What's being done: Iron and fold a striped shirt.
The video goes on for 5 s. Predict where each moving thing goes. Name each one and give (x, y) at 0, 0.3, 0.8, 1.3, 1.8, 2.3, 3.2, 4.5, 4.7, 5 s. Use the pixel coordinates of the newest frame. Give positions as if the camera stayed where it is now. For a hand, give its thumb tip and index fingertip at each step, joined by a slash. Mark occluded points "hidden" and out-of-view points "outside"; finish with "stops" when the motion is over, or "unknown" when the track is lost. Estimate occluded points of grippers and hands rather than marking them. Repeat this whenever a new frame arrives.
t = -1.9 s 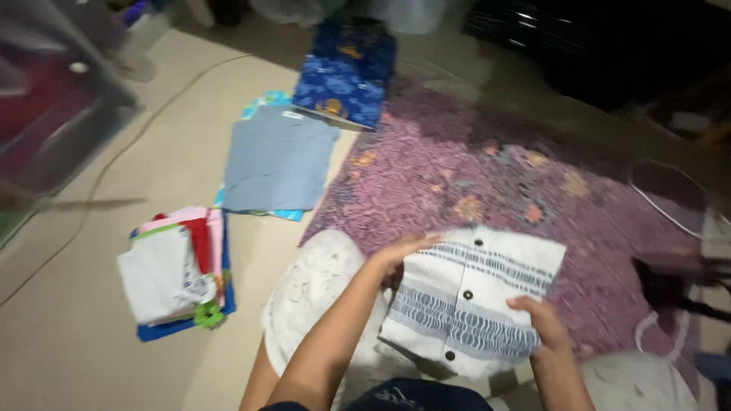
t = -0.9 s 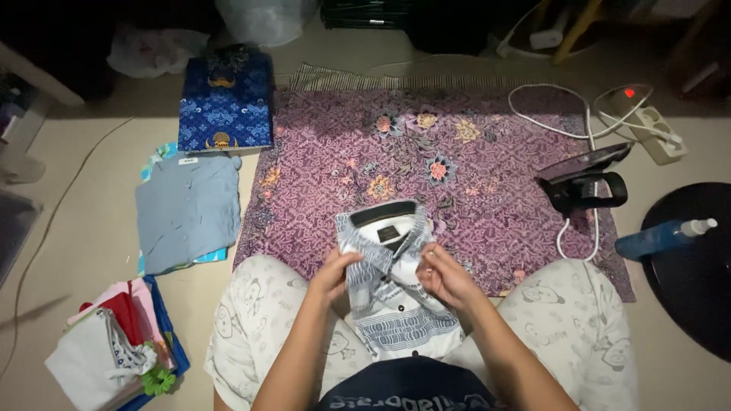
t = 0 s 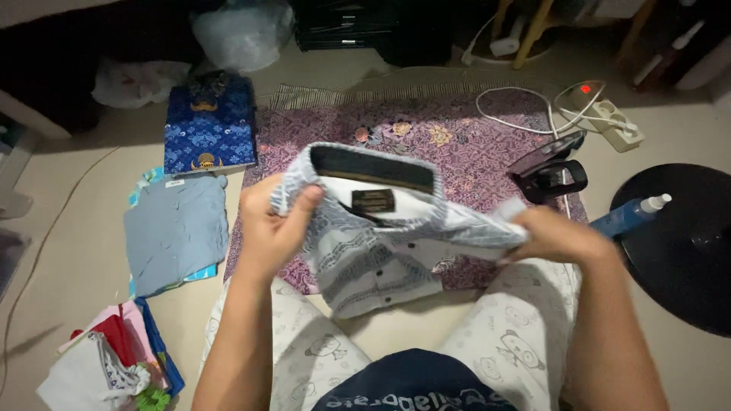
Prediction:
white and blue striped shirt: (383, 237) (430, 175) (393, 257) (386, 285) (388, 283) (395, 279) (393, 263) (402, 308) (395, 308) (401, 310)
blue spray bottle: (626, 216) (626, 216) (626, 216) (626, 216) (626, 216) (626, 216) (624, 206) (520, 248) (617, 232) (640, 202)
left hand: (316, 189)/(314, 193) (262, 131)/(291, 132) (308, 277)/(303, 274) (307, 256)/(298, 243) (355, 207)/(349, 205) (377, 176)/(372, 174) (350, 232)/(346, 234) (336, 257)/(329, 261) (333, 251)/(328, 255) (370, 209)/(360, 211)
right hand: (503, 263)/(501, 250) (626, 85)/(636, 59) (438, 247)/(471, 224) (457, 272)/(478, 262) (427, 210)/(434, 206) (432, 200)/(439, 197) (669, 201)/(675, 189) (512, 205)/(512, 219) (626, 191)/(632, 204) (666, 173)/(667, 182)

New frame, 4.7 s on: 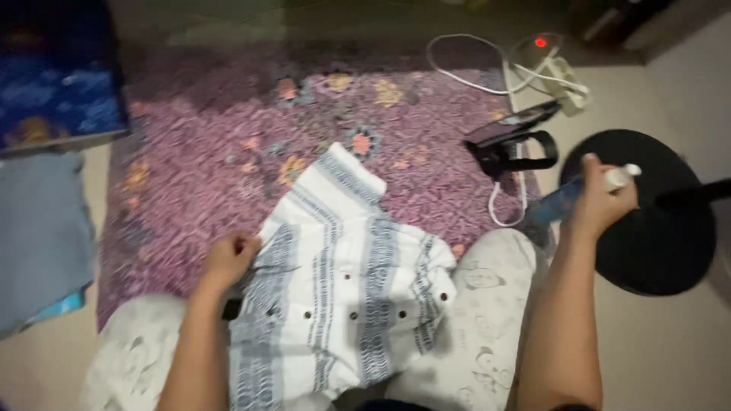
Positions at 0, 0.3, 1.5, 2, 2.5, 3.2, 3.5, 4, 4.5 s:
white and blue striped shirt: (340, 295) (348, 295) (343, 295) (350, 304) (350, 300) (352, 297) (350, 289) (331, 276) (244, 44)
black clothes iron: (512, 142) (512, 142) (337, 177) (303, 186) (286, 181) (316, 199) (408, 131) (425, 127) (425, 127)
blue spray bottle: (569, 200) (579, 161) (553, 160) stops
left hand: (259, 239)/(253, 243) (301, 183)/(288, 184) (258, 233)/(251, 238) (264, 226)/(255, 243) (269, 252)/(251, 246) (265, 249)/(248, 246) (269, 244)/(250, 247) (247, 235)/(244, 225) outside
right hand: (581, 156)/(584, 170) (605, 130)/(604, 139) (338, 166)/(342, 158) (314, 179)/(311, 166) (301, 165)/(303, 155) (332, 190)/(332, 174) (421, 121)/(435, 110) (346, 147)/(351, 127) (474, 75)/(461, 72)

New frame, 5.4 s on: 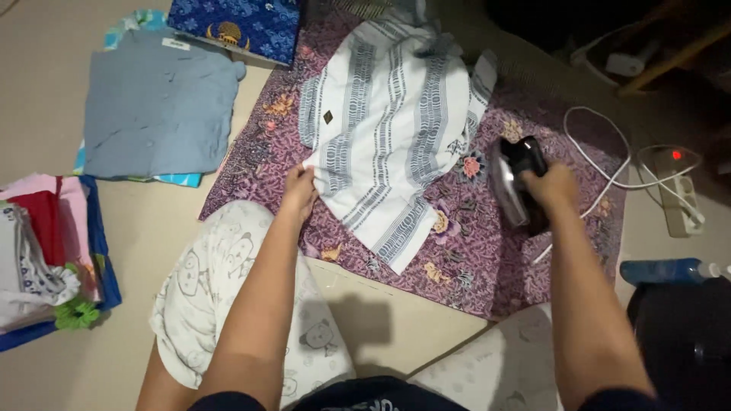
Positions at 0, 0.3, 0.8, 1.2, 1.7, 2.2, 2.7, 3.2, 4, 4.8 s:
white and blue striped shirt: (388, 131) (390, 124) (386, 131) (381, 126) (381, 123) (382, 129) (389, 128) (387, 127) (398, 129) (672, 185)
black clothes iron: (520, 185) (401, 249) (412, 223) (383, 231) (370, 230) (395, 232) (485, 229) (398, 222) (550, 189) (564, 195)
left hand: (316, 165)/(316, 162) (325, 168)/(319, 153) (318, 173)/(319, 150) (310, 178)/(319, 152) (307, 179)/(316, 154) (315, 181)/(311, 152) (324, 191)/(313, 149) (328, 211)/(319, 157) (327, 193)/(335, 183) outside
right hand: (522, 179)/(539, 168) (416, 239)/(419, 224) (432, 220)/(432, 213) (394, 221)/(395, 211) (380, 223)/(379, 214) (399, 230)/(406, 216) (502, 218)/(504, 206) (409, 220)/(410, 207) (557, 192)/(578, 200) (496, 258)/(550, 256)

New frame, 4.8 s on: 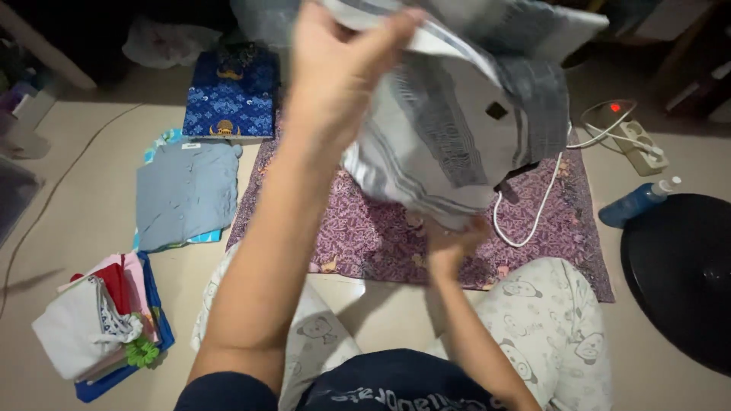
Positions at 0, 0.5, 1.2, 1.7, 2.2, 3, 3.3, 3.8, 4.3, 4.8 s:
white and blue striped shirt: (457, 114) (312, 215) (306, 230) (323, 230) (383, 43) (362, 168) (351, 163) (364, 164) (382, 166) (409, 161)
left hand: (406, 24)/(385, 10) (228, 75)/(215, 73) (289, 219)/(247, 206) (240, 186)/(253, 187) unknown
right hand: (418, 218)/(476, 209) (349, 292)/(361, 246) (334, 275)/(340, 264) (434, 267)/(423, 257) (552, 57)/(576, 30) (489, 198)/(500, 195) (431, 218)/(444, 217) (443, 211)/(449, 212) (432, 220)/(444, 221) (575, 218)/(589, 222)

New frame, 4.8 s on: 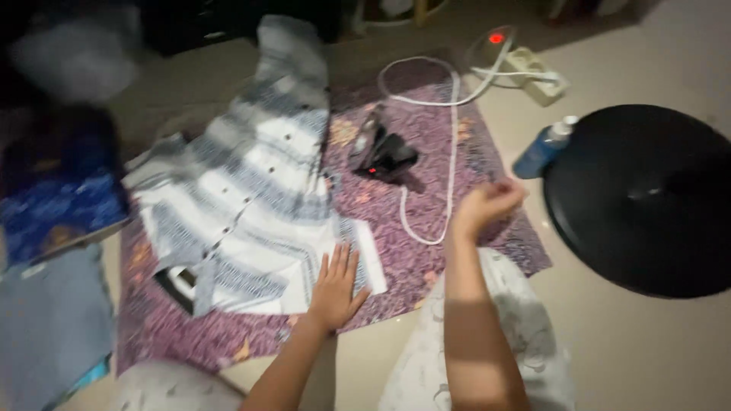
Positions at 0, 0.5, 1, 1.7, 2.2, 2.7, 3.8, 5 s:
white and blue striped shirt: (263, 205) (263, 189) (229, 223) (215, 238) (239, 233) (238, 227) (223, 227) (225, 220)
black clothes iron: (383, 151) (383, 151) (383, 151) (383, 151) (383, 151) (383, 151) (312, 294) (323, 268)
blue spray bottle: (544, 148) (532, 144) (381, 291) (380, 309) (362, 319) (525, 188) (397, 242) (397, 242)
left hand: (371, 290)/(355, 250) (377, 294)/(361, 251) (369, 331)/(363, 296) (214, 314)/(195, 310) (211, 313)/(199, 303) (211, 319)/(200, 312) (204, 298)/(196, 300) (262, 320)/(214, 311)
right hand: (483, 181)/(498, 181) (533, 122)/(580, 125) (446, 214)/(401, 250) (335, 248)/(358, 243) (327, 260)/(354, 266) (537, 149)/(560, 151) (314, 286)/(308, 274) (317, 258)/(313, 247)

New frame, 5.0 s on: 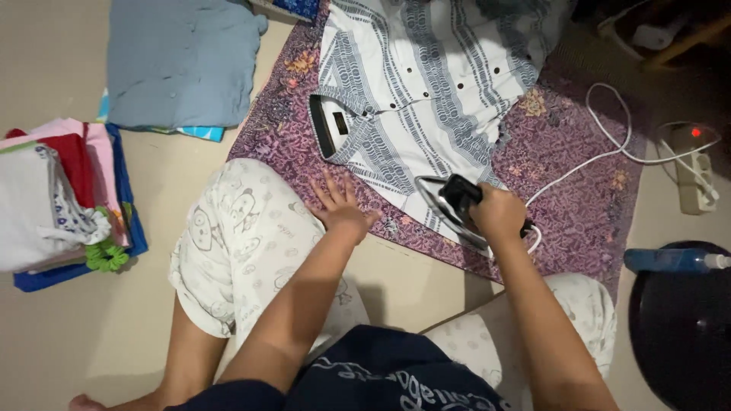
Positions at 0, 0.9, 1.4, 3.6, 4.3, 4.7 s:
white and blue striped shirt: (423, 108) (420, 110) (422, 105) (620, 383) (415, 216) (407, 234)
black clothes iron: (463, 211) (503, 215) (454, 223) hidden (575, 214) (448, 147)
left hand: (380, 211)/(343, 172) (350, 155)/(336, 151) (354, 158)/(337, 147) (405, 215)/(410, 209) (353, 145)/(335, 141) (392, 196)/(398, 183)
right hand: (475, 202)/(476, 190) (509, 209)/(521, 204) (475, 197)/(478, 200) unknown

